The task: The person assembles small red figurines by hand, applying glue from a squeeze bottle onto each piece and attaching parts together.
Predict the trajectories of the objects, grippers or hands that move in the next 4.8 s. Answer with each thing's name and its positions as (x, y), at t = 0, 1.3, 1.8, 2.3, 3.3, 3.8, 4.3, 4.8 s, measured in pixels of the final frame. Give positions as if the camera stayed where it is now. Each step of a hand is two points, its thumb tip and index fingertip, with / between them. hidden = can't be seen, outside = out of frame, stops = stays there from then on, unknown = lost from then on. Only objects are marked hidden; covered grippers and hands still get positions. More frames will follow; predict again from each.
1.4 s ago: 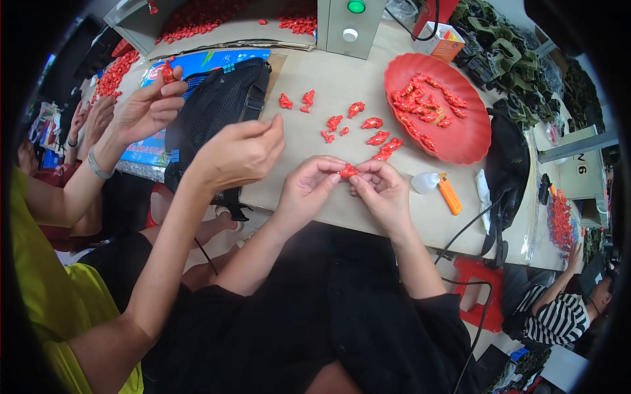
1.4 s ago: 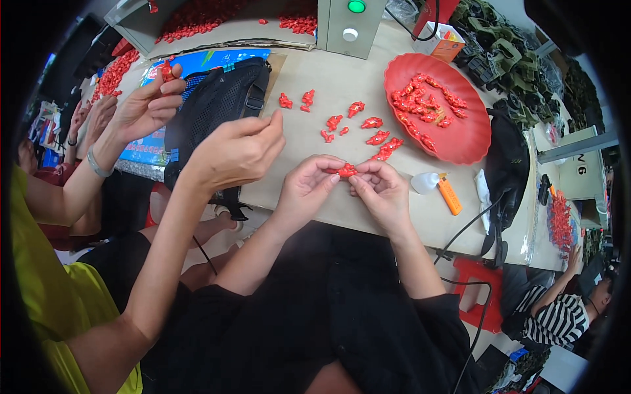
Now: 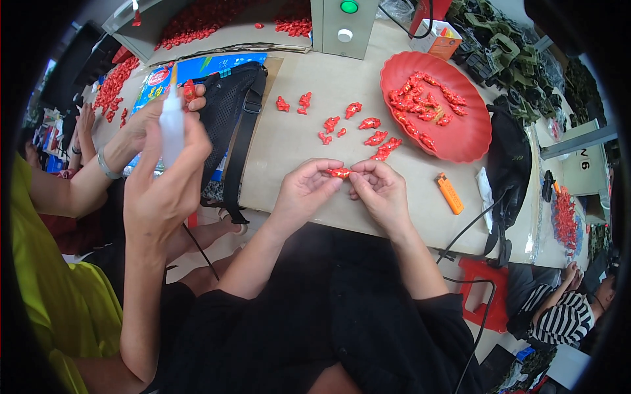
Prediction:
small red figurine: (339, 173) (335, 168) (335, 164) (322, 139) (329, 129) (292, 124) (301, 131) (302, 134)
left hand: (337, 177)/(342, 166) (335, 173)/(338, 158) (330, 166)/(337, 154) (308, 139)/(327, 139) (315, 129)/(329, 146) (283, 121)/(298, 138) (287, 128)/(302, 146) (285, 131)/(300, 151)
right hand: (354, 176)/(354, 171) (350, 173)/(345, 172) (352, 165)/(344, 165) (335, 137)/(329, 142) (339, 141)/(333, 146) (332, 159)/(332, 162) (323, 187)/(327, 180) (320, 187)/(325, 181)

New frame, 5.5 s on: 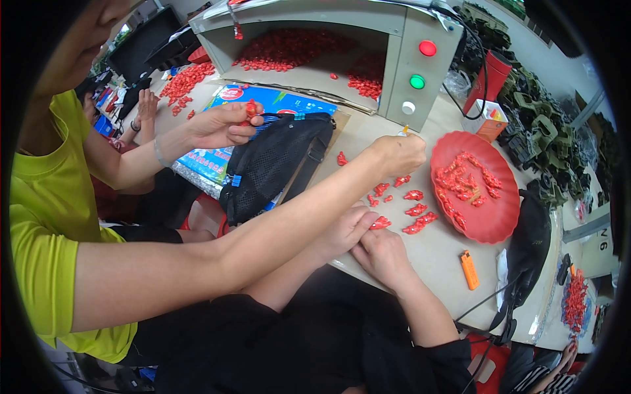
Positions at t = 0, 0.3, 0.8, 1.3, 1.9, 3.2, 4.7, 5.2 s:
small red figurine: (381, 224) (379, 228) (379, 231) (382, 231) (384, 236) (383, 235) hidden hidden
left hand: (369, 208)/(364, 222) (374, 219)/(364, 228) (377, 223)/(368, 229) (379, 226)/(369, 230) (383, 228)/(377, 231) (380, 227)/(371, 231) unknown
right hand: (357, 246)/(364, 241) (348, 260)/(354, 254) (347, 260)/(352, 255) (349, 259)/(353, 255) (354, 263)/(359, 258) stops

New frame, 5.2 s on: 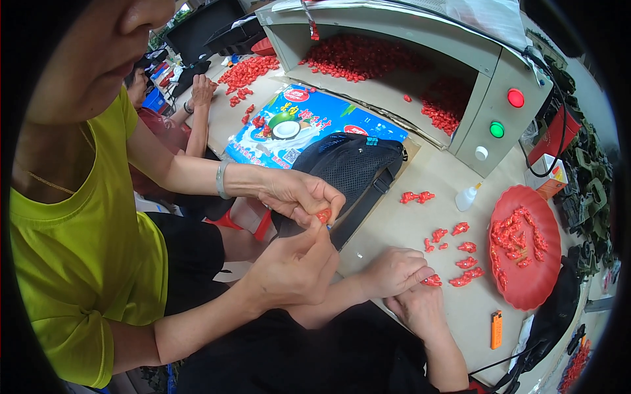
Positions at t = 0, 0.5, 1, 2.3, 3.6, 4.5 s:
small red figurine: hidden (432, 281) (432, 280) (431, 279) (420, 245) (406, 229)

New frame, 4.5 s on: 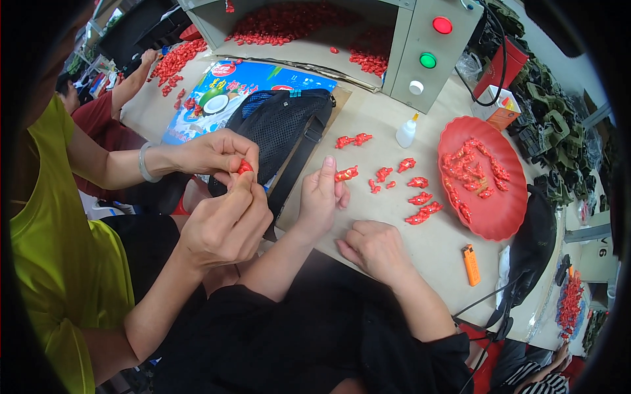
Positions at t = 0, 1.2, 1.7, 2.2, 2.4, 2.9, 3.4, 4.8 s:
small red figurine: (346, 174) (330, 163) (343, 169) (374, 193) (377, 197) (374, 200) (376, 198) (348, 161)
left hand: (328, 159)/(337, 193) (313, 149)/(319, 186) (327, 155)/(336, 185) (367, 193)/(367, 193) (370, 202)/(368, 194) (371, 203)/(376, 193) (372, 198)/(379, 189) (341, 164)/(348, 157)
right hand: (346, 245)/(359, 246) (347, 243)/(361, 245) (347, 243)/(361, 245) (386, 202)/(375, 205) (391, 200)/(381, 197) (387, 202)/(386, 200) (386, 203)/(383, 200) (373, 212)/(378, 202)

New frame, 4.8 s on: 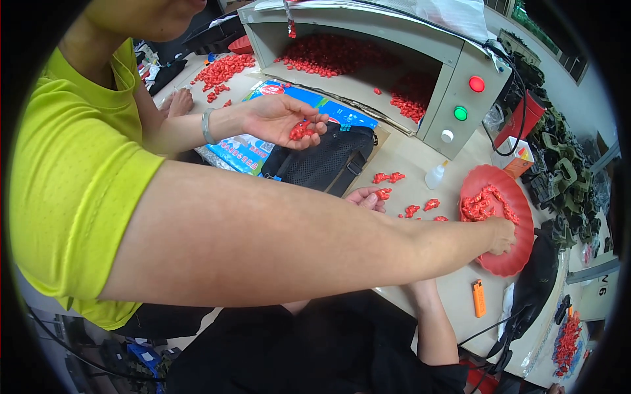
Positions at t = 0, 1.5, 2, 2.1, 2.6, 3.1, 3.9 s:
small red figurine: (383, 194) (396, 203) (396, 203) (396, 203) (395, 203) (383, 196) (383, 196)
left hand: (376, 196)/(382, 191) (388, 205)/(394, 200) unknown
right hand: (399, 243)/(404, 234) (395, 248)/(395, 248) (395, 250)/(396, 249) (395, 250)/(396, 249) (393, 251)/(394, 250) (387, 252)/(388, 245) (387, 252)/(389, 243)

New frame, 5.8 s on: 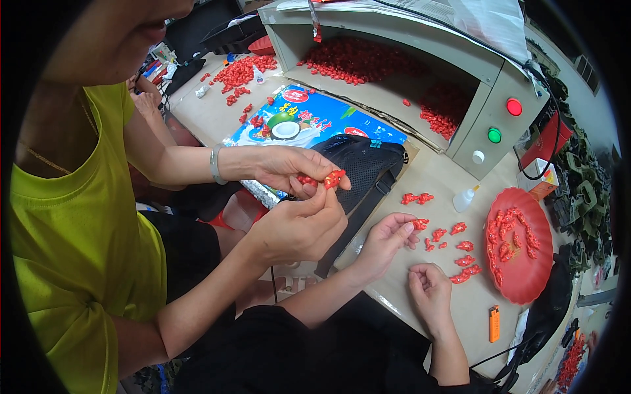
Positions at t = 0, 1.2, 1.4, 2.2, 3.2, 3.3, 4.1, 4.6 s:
small red figurine: hidden (419, 225) (419, 225) (418, 226) (418, 227) (418, 227) (403, 213) (394, 213)

